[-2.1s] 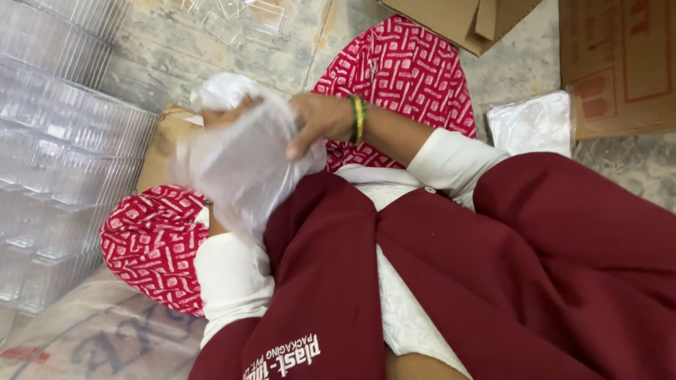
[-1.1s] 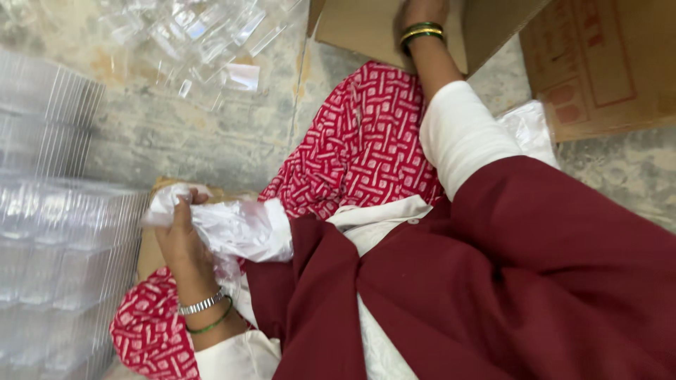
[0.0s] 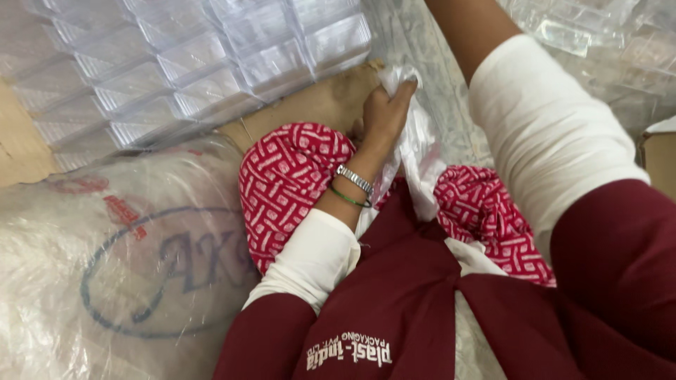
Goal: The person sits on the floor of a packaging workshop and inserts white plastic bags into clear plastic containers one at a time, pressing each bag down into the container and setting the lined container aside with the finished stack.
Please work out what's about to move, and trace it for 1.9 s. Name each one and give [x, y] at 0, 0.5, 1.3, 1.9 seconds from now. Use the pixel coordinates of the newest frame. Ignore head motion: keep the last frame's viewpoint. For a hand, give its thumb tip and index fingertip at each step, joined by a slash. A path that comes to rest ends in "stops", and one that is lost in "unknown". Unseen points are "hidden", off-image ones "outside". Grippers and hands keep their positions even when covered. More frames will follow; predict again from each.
bunch of white plastic bags: [412, 137] [410, 124] [454, 196] [443, 211]
stack of clear plastic containers: hidden [439, 62] [464, 130] [464, 130]
left hand: [411, 83]/[405, 91] [421, 73]/[420, 68] [468, 153]/[452, 134] [450, 154]/[464, 159]

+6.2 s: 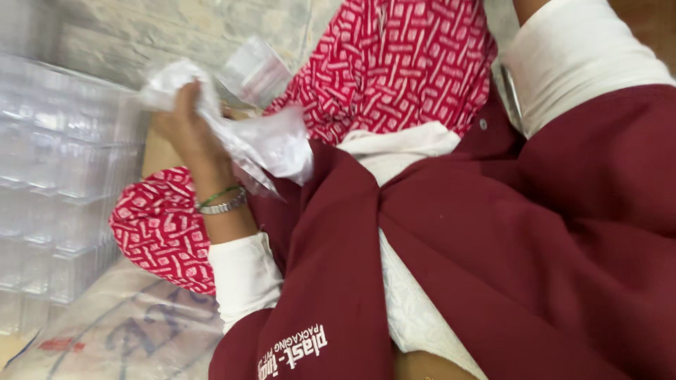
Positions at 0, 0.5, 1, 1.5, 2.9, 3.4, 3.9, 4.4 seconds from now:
bunch of white plastic bags: [248, 135] [258, 143] [260, 129] [278, 117] [286, 114] [279, 107] [302, 109] [287, 100]
stack of clear plastic containers: [256, 72] [256, 72] [256, 72] [256, 72] [256, 72] [256, 72] [256, 72] [275, 63]
left hand: [192, 85]/[198, 87] [202, 94]/[208, 89] [231, 83]/[232, 78] [254, 68]/[254, 66] [251, 88]/[253, 78] [230, 76]/[251, 67] [254, 82]/[263, 96] [245, 77]/[247, 88]

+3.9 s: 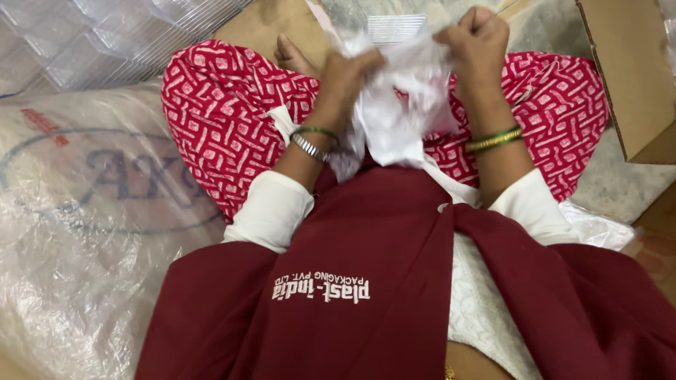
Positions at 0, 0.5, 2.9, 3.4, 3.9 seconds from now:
bunch of white plastic bags: [393, 106] [373, 80] [350, 14] [375, 51] [384, 80]
left hand: [377, 51]/[372, 68] [358, 33]/[350, 42] outside outside [355, 19]/[374, 29]
right hand: [441, 29]/[461, 42] [405, 41]/[407, 44] unknown

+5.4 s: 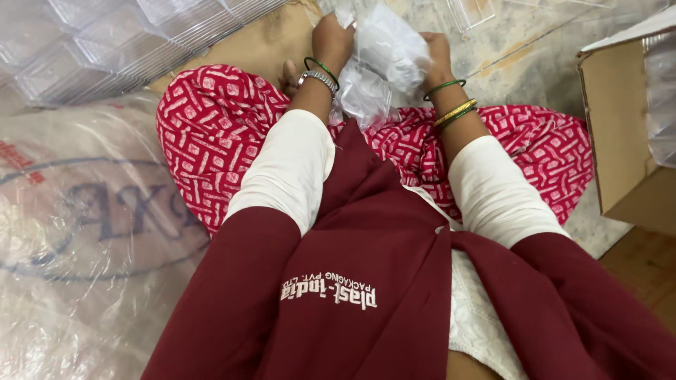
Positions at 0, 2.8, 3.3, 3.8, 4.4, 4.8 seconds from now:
bunch of white plastic bags: [364, 84] [338, 111] [357, 80] [358, 58] [381, 123] [385, 120]
stack of clear plastic containers: [389, 42] outside hidden hidden hidden hidden
stack of clear plastic containers: hidden hidden hidden outside [391, 45] [391, 45]
left hand: [357, 16]/[346, 17] [341, 58]/[343, 41] [343, 21]/[338, 6] outside [366, 57]/[369, 48] [378, 65]/[386, 75]
right hand: [399, 39]/[394, 39] outside unknown

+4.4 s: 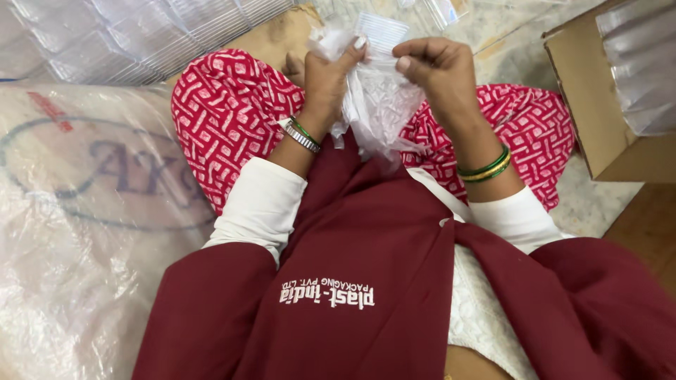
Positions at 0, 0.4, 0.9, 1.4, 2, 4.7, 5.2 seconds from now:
bunch of white plastic bags: [375, 100] [379, 100] [388, 88] [369, 79] [354, 102] [340, 86] [362, 76]
stack of clear plastic containers: [380, 37] [380, 37] [380, 37] [380, 37] [375, 60] hidden hidden
left hand: [360, 43]/[362, 38] [370, 54]/[377, 66] [382, 39]/[378, 53] [351, 15]/[346, 38] [342, 45]/[337, 44] [331, 33]/[342, 34] [348, 13]/[354, 26]
right hand: [401, 65]/[398, 56] [453, 37]/[444, 53] [423, 29]/[437, 40] [404, 32]/[402, 39] [387, 53]/[386, 56] unknown

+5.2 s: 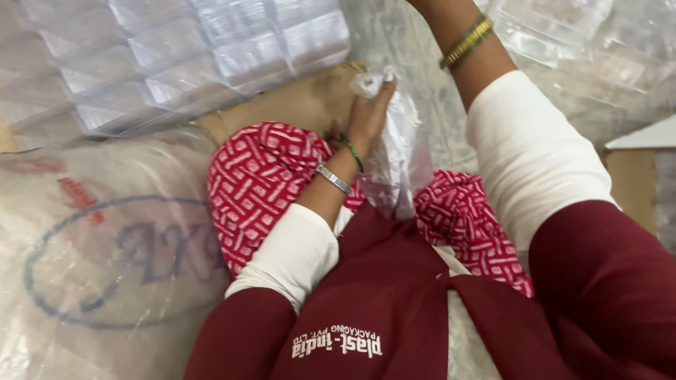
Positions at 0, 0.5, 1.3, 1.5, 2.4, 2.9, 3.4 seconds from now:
bunch of white plastic bags: [396, 142] [393, 138] [427, 191] [437, 208] [423, 143] [392, 152] [384, 154]
stack of clear plastic containers: hidden [373, 4] hidden hidden [429, 141] [429, 141] [419, 152]
left hand: [394, 80]/[396, 90] [395, 71]/[394, 84] [432, 139]/[426, 138] [439, 155]/[431, 146] [404, 90]/[395, 104] [389, 96]/[377, 105] [377, 91]/[381, 96]

